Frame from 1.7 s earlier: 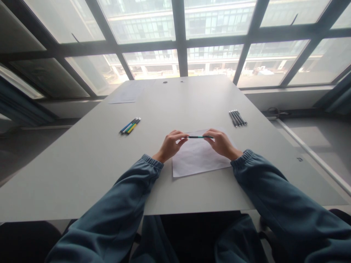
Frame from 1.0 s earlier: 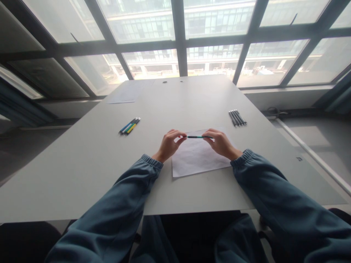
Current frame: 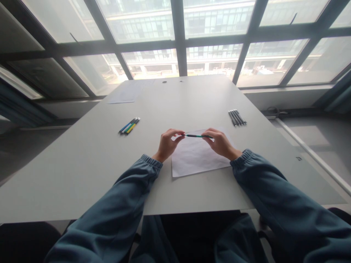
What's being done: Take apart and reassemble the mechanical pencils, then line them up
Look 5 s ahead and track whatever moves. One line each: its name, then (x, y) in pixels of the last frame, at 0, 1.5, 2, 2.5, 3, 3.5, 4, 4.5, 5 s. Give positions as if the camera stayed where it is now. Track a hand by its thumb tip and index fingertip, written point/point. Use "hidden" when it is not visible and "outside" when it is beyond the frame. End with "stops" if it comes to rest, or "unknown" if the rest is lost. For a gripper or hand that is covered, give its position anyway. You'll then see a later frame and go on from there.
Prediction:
right hand: (204, 137)/(201, 138) (203, 137)/(199, 139) (200, 141)/(199, 143) (200, 141)/(201, 144) (199, 144)/(199, 143) (200, 141)/(202, 144) (201, 136)/(201, 131) (206, 132)/(207, 138) (204, 134)/(205, 131)

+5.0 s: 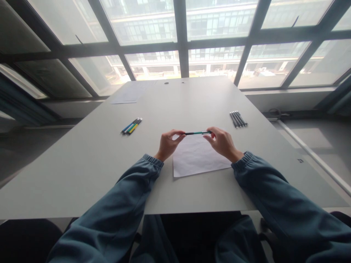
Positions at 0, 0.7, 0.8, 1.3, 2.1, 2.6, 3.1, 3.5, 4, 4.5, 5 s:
left hand: (185, 136)/(185, 134) (186, 136)/(184, 134) (186, 136)/(185, 134) (180, 131)/(181, 142) (185, 135)/(184, 134) (180, 131)/(182, 141) (183, 132)/(181, 143) (185, 133)/(185, 137) (189, 138)/(185, 132) (183, 133)/(181, 144) (187, 136)/(185, 138)

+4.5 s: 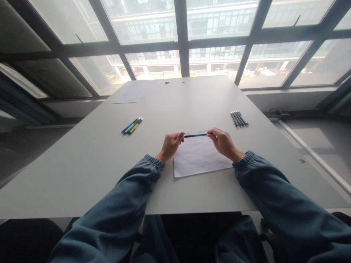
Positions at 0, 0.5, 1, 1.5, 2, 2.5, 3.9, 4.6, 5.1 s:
green and black mechanical pencil: (197, 135) (199, 134) (200, 134) (201, 133) (217, 136) (219, 139) (221, 135) (216, 137) (216, 136)
left hand: (184, 133)/(182, 144) (188, 136)/(186, 138) (187, 135)/(187, 142) (190, 138)/(189, 139) (190, 140)/(194, 144) (190, 140)/(191, 146) (194, 153)/(194, 137) stops
right hand: (207, 134)/(207, 137) (209, 133)/(208, 136) (210, 133)/(209, 136) (210, 130)/(209, 133) (228, 119)/(224, 127) (228, 123)/(230, 131) (206, 136)/(210, 137) (204, 141)/(209, 142) (206, 142)/(209, 143)

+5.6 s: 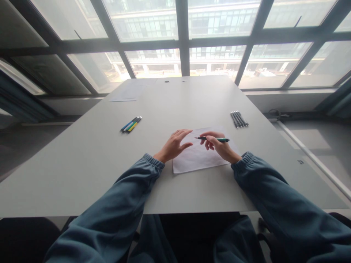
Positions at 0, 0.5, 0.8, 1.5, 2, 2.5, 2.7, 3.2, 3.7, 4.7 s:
green and black mechanical pencil: (212, 139) (202, 134) (201, 134) (198, 135) (246, 110) (247, 117) (246, 118) stops
left hand: (193, 144)/(193, 132) (192, 141)/(190, 144) (190, 140)/(189, 143) (185, 135)/(187, 133) (180, 133)/(179, 122) (180, 134)/(180, 123) (180, 134)/(181, 124) (180, 135)/(182, 126) (180, 135)/(183, 128) (189, 146)/(188, 139)
right hand: (206, 136)/(201, 138) (206, 134)/(206, 130) (208, 132)/(209, 124) (207, 138)/(206, 138) (251, 117)/(252, 115) (253, 122)/(253, 123) (252, 125)/(252, 124) (250, 124)/(249, 124) (249, 124)/(249, 124) (207, 139)/(203, 136)

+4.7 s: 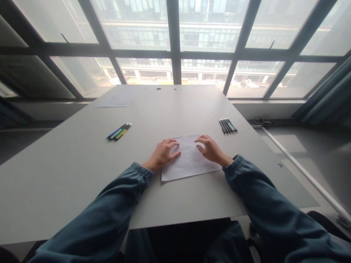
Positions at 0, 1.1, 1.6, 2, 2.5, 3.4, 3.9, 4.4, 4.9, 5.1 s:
yellow and black mechanical pencil: (123, 132) (123, 132) (123, 132) (123, 133) (134, 132) (187, 139) stops
left hand: (180, 153)/(179, 146) (122, 134)/(122, 133) (123, 136)/(120, 137) (128, 137)/(123, 138) (136, 137)/(134, 135) (177, 140)/(175, 138) stops
right hand: (197, 146)/(194, 143) (196, 151)/(194, 153) (196, 151)/(194, 153) (196, 152)/(194, 153) (196, 152)/(193, 153) (198, 138)/(199, 140) (201, 137)/(201, 136) stops

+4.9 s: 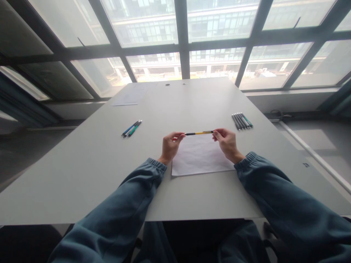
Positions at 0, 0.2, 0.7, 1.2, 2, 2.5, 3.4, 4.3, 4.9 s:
left hand: (185, 135)/(185, 135) (185, 135)/(185, 135) (185, 135)/(186, 137) (185, 134)/(186, 138) (185, 134)/(185, 139) (185, 133)/(185, 141) (185, 133)/(184, 143) stops
right hand: (213, 131)/(213, 132) (213, 131)/(214, 133) (214, 131)/(214, 134) (214, 130)/(214, 134) (214, 130)/(214, 136) (214, 130)/(214, 137) (214, 129)/(214, 138) stops

